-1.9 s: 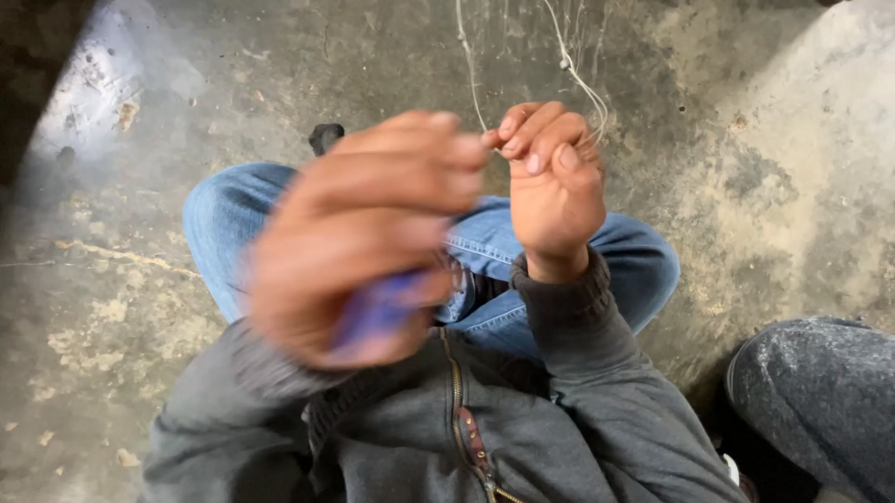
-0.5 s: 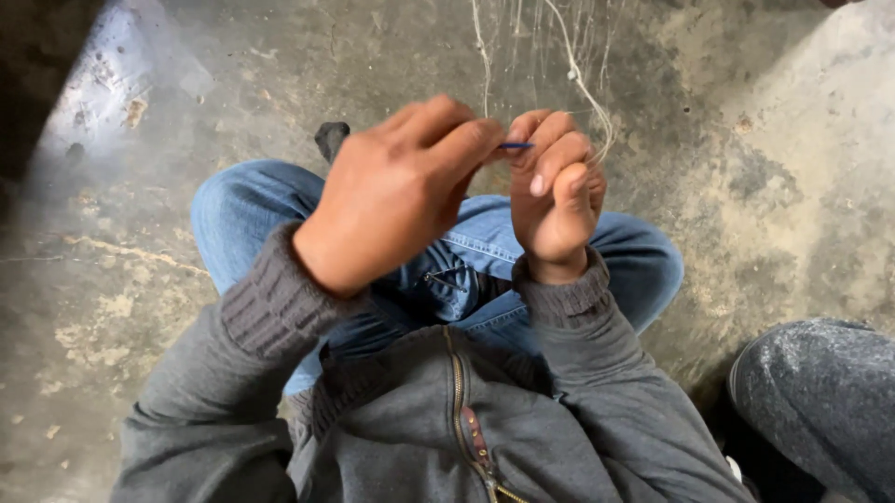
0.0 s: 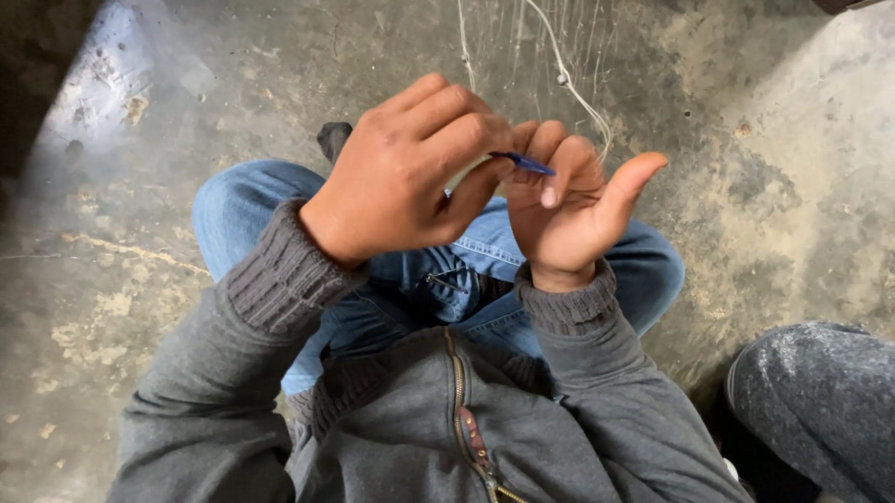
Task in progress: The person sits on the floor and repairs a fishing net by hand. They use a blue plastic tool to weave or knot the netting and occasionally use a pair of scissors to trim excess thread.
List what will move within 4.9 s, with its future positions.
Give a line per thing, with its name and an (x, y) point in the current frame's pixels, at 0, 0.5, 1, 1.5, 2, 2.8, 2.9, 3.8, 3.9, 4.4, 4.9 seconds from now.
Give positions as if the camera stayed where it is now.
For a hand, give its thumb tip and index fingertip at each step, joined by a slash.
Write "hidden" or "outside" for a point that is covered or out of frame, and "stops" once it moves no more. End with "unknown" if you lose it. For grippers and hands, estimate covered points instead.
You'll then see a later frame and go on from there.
blue plastic netting needle: (517, 161) (562, 193) (548, 359) (463, 204) (496, 232) (478, 327) (452, 301) (550, 429) (565, 449) stops
fishing net with white cord: (529, 170) (544, 172) (526, 183) (520, 185) (522, 183) (526, 172) (528, 168) (541, 176) (548, 171) (536, 159) (526, 165)
metal nail clipper: (443, 279) (443, 279) (443, 279) (443, 279) (443, 279) (443, 279) (443, 279) (443, 279) (445, 271) (454, 239) (463, 203)
left hand: (505, 151)/(505, 145) (566, 184)/(562, 186) (540, 345)/(547, 341) (455, 220)/(460, 216) (486, 242)/(488, 244) (459, 334)/(478, 318) (439, 309)/(449, 295) outside/(570, 483) (428, 358)/(447, 330) (458, 283)/(459, 277) (476, 218)/(446, 130)
right hand: (658, 162)/(557, 206) (619, 157)/(551, 194) (585, 178)/(555, 191) (566, 187)/(548, 188) (583, 191)/(556, 183) (585, 169)/(557, 182) (593, 163)/(564, 178) (660, 164)/(593, 167) (661, 163)/(597, 170) (644, 148)/(579, 158) (606, 161)/(559, 165)

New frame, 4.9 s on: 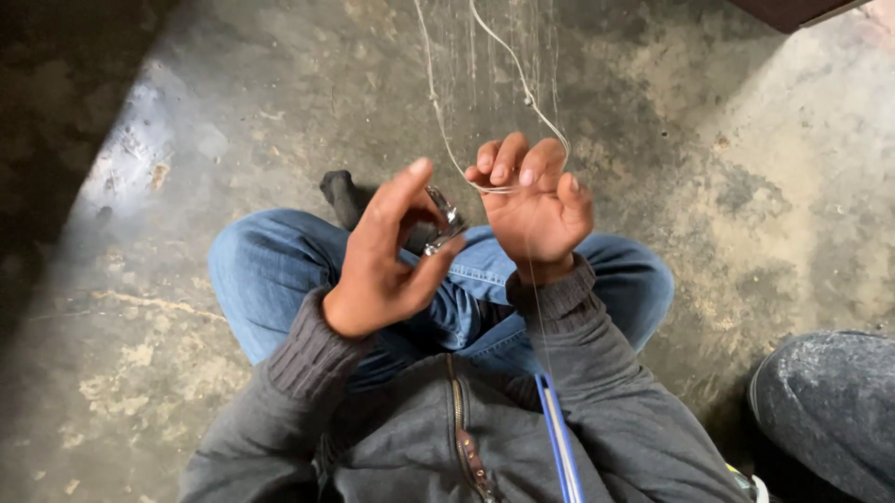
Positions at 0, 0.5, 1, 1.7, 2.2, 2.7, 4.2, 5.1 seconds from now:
fishing net with white cord: (503, 189) (507, 184) (505, 187) (501, 189) (506, 193) (492, 204) (439, 170) (443, 205)
metal nail clipper: (443, 224) (476, 205) (477, 208) (469, 202) (459, 265) (453, 305) stops
left hand: (462, 239)/(425, 163) (489, 212)/(465, 180) (488, 210)/(477, 185) (478, 202)/(475, 188) (458, 324)/(464, 313) (341, 149)/(436, 122) (243, 175)/(250, 160) (302, 170)/(309, 137)
right hand: (574, 179)/(534, 186) (550, 192)/(526, 195) (545, 191)/(523, 194) (542, 191)/(522, 199) (590, 159)/(566, 145) (583, 161)/(555, 161) (576, 163)/(559, 161) (591, 167)/(572, 164)

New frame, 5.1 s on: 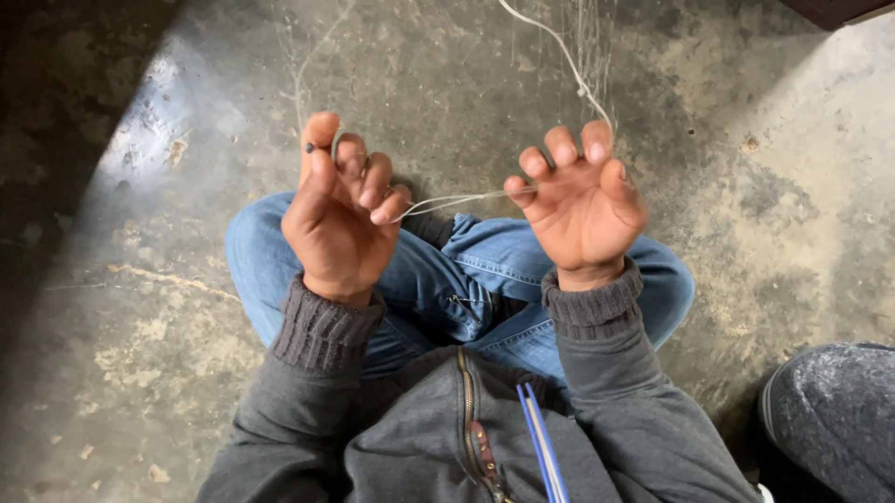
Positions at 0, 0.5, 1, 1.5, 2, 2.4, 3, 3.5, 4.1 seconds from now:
fishing net with white cord: (461, 197) (455, 209) (464, 203) (476, 202) (479, 175) (465, 196) (459, 177) (456, 190) (500, 184)
left hand: (319, 155)/(327, 122) (352, 170)/(358, 131) (344, 174)/(353, 138) (375, 175)/(383, 142) (357, 153)/(387, 151) (329, 163)/(361, 170) (370, 185)/(389, 191) (336, 155)/(358, 154) (486, 315)/(490, 310)
right hand: (618, 165)/(598, 161) (589, 166)/(587, 140) (593, 159)/(601, 130) (620, 162)/(611, 139) (619, 132)/(613, 121) (599, 175)/(603, 123) (507, 151)/(548, 64) (504, 178)/(558, 88) (527, 193)/(584, 87)

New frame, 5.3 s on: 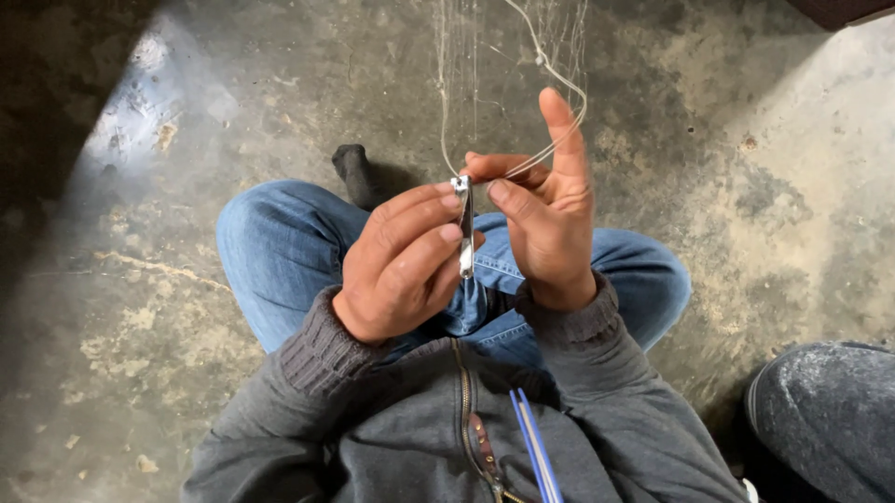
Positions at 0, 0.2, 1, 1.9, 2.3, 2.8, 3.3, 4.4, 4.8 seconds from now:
blue plastic netting needle: (537, 450) (537, 450) (537, 450) (537, 450) (537, 450) (537, 450) hidden (401, 201) (344, 228)
fishing net with white cord: (489, 179) (491, 181) (487, 185) (480, 182) (462, 193) (474, 204) (472, 202) (470, 196) (482, 188)
metal nail clipper: (464, 224) (466, 227) (461, 226) (450, 257) hidden hidden hidden (472, 284) (472, 284)
left hand: (475, 244)/(452, 233) (478, 247)/(452, 239) (468, 239)/(449, 232) (460, 270)/(433, 270) (475, 294)/(487, 283) (461, 356)/(421, 374) (561, 273)/(572, 267) (451, 204)/(444, 202) (366, 191)/(353, 184)
right hand: (494, 186)/(551, 99) (492, 188)/(549, 105) (484, 191)/(538, 112) (486, 185)/(532, 106) (490, 178)/(489, 118) (484, 193)/(490, 136) (483, 203)/(490, 154) (502, 188)/(498, 184) (514, 159)/(513, 157)

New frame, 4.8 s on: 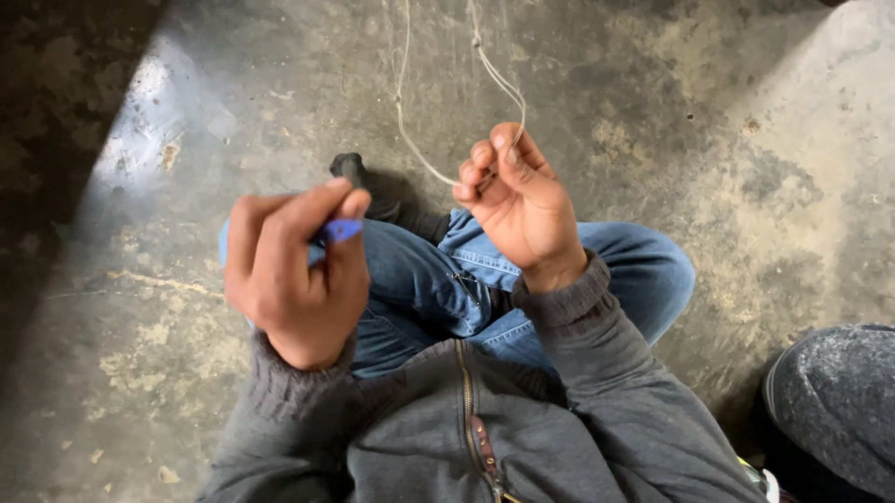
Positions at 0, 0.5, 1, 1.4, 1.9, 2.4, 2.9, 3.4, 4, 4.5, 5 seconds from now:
blue plastic netting needle: (336, 231) (640, 394) (441, 200) (438, 209) (399, 231) (295, 225) (239, 221) (215, 222) (288, 178) (466, 181) (552, 335)
left hand: (353, 193)/(340, 187) (628, 368)/(632, 365) (460, 181)/(464, 176) (466, 190)/(466, 190) (433, 213)/(436, 210) (261, 217)/(312, 212) (205, 220)/(245, 213) (176, 222)/(211, 214) (285, 185)/(283, 169) (447, 191)/(450, 169) (540, 346)/(564, 343)
right hand: (503, 153)/(502, 151) (498, 165)/(502, 134) (487, 188)/(504, 157) (491, 191)/(506, 157) (492, 185)/(515, 149) (497, 183)/(515, 141) (497, 182)/(516, 140) (496, 181)/(517, 141) (491, 183)/(517, 144) (477, 196)/(516, 168) (494, 177)/(521, 156)

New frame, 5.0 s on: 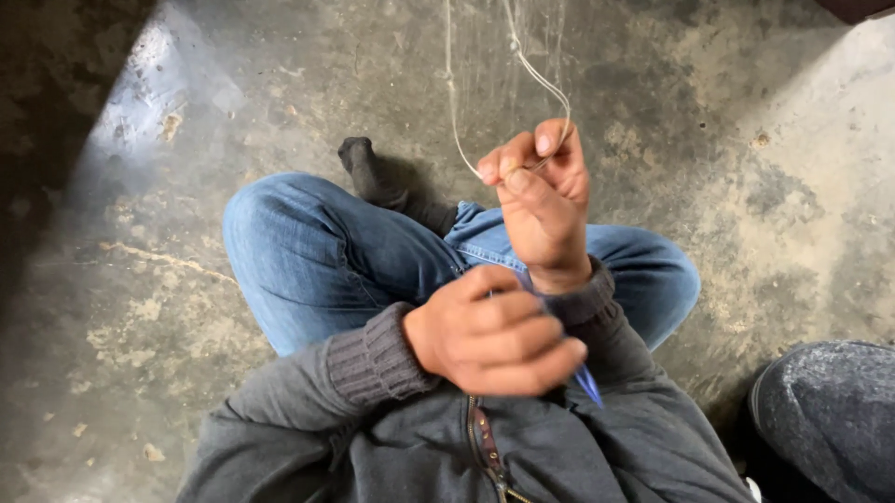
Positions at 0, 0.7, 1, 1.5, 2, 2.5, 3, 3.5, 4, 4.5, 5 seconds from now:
blue plastic netting needle: (562, 340) (474, 222) (441, 268) (386, 419) (431, 381) (476, 282) (473, 206) (519, 263) (482, 334) (389, 365) (428, 426)
fishing net with white cord: (503, 176) (498, 199) (497, 205) (501, 205) (502, 206) (513, 205) (501, 207) (501, 196) (504, 178) (510, 176) (531, 170)
left hand: (554, 351)/(578, 350) (459, 224)/(473, 204) (445, 290)/(474, 241) (414, 423)/(440, 418) (436, 399)/(467, 405) (449, 294)/(485, 271) (440, 198)/(468, 189) (540, 297)/(544, 301) (471, 340)/(487, 331) (361, 368)/(376, 353) (414, 406)/(452, 402)
right hand: (513, 175)/(544, 155) (504, 197)/(545, 170) (505, 203)/(540, 174) (512, 201)/(538, 177) (511, 203)/(542, 185) (543, 218)/(546, 176) (521, 219)/(525, 201) (533, 190)/(526, 183) (504, 187)/(539, 176) (489, 171)/(530, 176) (530, 152)/(558, 164)

